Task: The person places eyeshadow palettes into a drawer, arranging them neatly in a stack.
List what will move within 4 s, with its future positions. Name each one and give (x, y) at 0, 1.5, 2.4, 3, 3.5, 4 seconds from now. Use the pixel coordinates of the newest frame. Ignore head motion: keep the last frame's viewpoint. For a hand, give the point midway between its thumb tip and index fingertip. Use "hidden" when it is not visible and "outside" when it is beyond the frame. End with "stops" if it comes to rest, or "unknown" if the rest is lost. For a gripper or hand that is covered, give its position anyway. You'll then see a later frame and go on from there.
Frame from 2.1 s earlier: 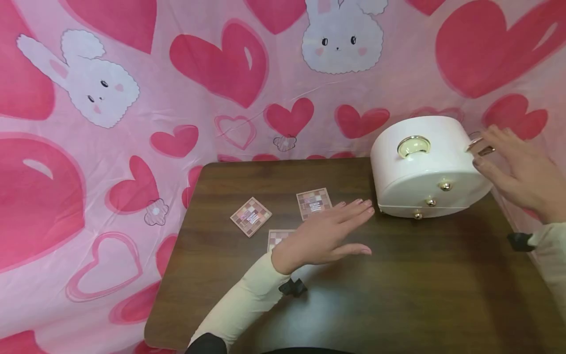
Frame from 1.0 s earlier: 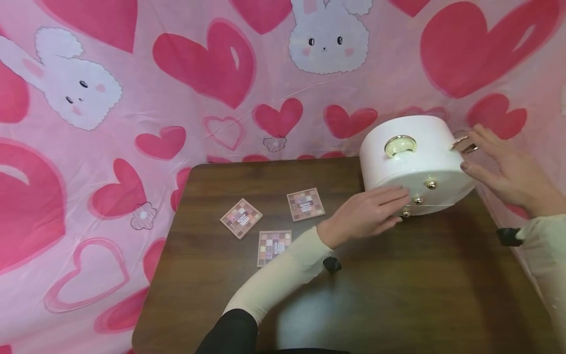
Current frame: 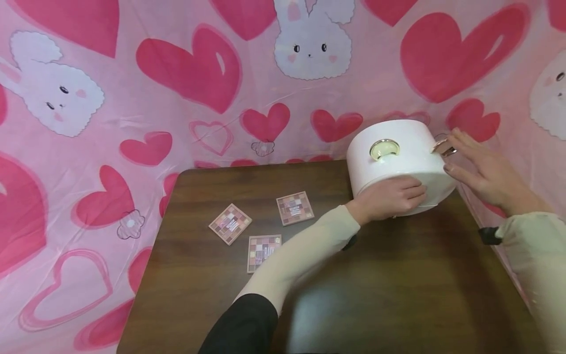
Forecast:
white drawer with gold knob: (412, 182) (412, 188) (419, 201) stops
left hand: (424, 193) (435, 208) (443, 243) (445, 247) (447, 251) (446, 252)

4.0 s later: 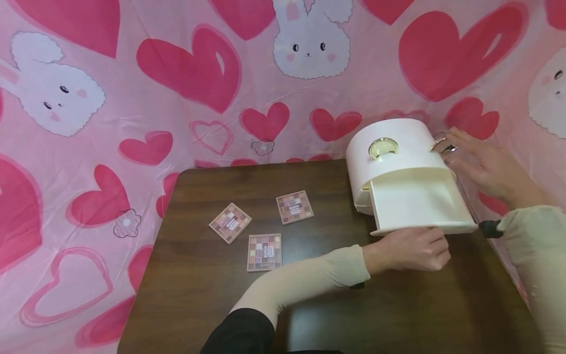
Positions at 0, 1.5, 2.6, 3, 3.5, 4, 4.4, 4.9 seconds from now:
left hand: (444, 249) (378, 209) (283, 232) (265, 245) (256, 255) (252, 255) (252, 252) (254, 243)

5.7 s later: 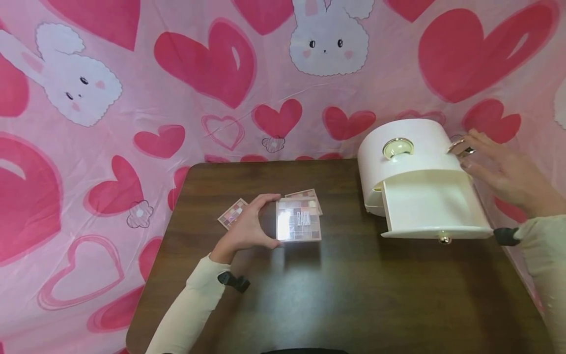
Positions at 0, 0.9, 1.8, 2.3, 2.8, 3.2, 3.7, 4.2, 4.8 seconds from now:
square eyeshadow palette: (298, 219) (348, 203) (389, 196) (407, 197) (423, 197) (424, 199) (425, 200) (421, 202) (418, 204)
left hand: (280, 221) (329, 205) (371, 195) (389, 195) (405, 195) (410, 196) (417, 196) (421, 200) (420, 200)

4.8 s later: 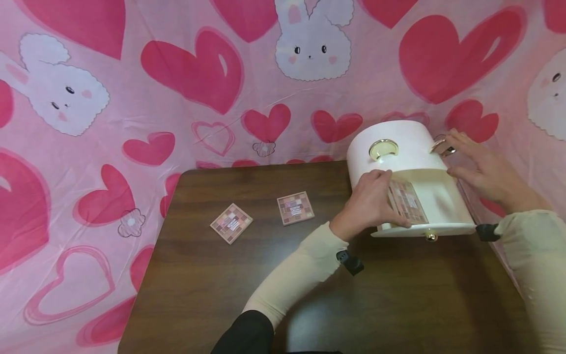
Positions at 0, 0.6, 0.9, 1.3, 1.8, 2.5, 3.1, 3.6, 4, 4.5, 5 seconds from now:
square eyeshadow palette: (295, 207) (295, 207) (295, 207) (295, 207) (295, 207) (295, 207) (295, 207) (292, 205) (294, 201) (294, 194) (297, 186)
left hand: (405, 199) (404, 200) (401, 196) (366, 182) (325, 184) (299, 195) (287, 208) (286, 211) (287, 203) (288, 196) (290, 188)

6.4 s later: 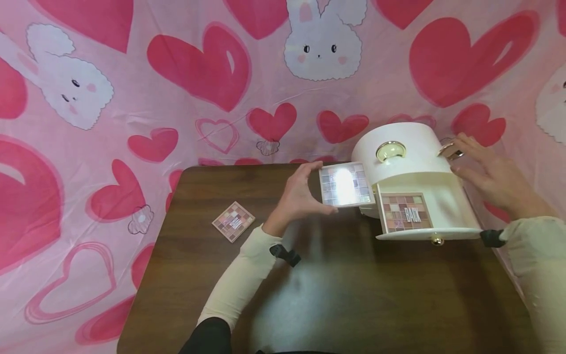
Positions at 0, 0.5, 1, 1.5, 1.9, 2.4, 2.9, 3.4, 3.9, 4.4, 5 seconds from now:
square eyeshadow palette: (346, 185) (376, 192) (398, 198) (411, 201) (415, 204) (412, 208) stops
left hand: (331, 186) (360, 192) (382, 198) (398, 198) (406, 203) (410, 210) (409, 214) (407, 216) (371, 201) (317, 193) (267, 201)

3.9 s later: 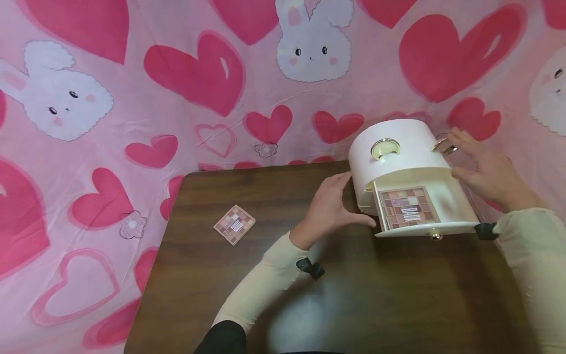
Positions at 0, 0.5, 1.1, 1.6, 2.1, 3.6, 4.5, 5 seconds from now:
square eyeshadow palette: (234, 224) (234, 224) (234, 224) (234, 224) (238, 222) (266, 198) (306, 191) (340, 188)
left hand: (366, 198) (313, 193) (265, 202) (240, 219) (231, 233) (252, 202) (293, 196) (328, 193)

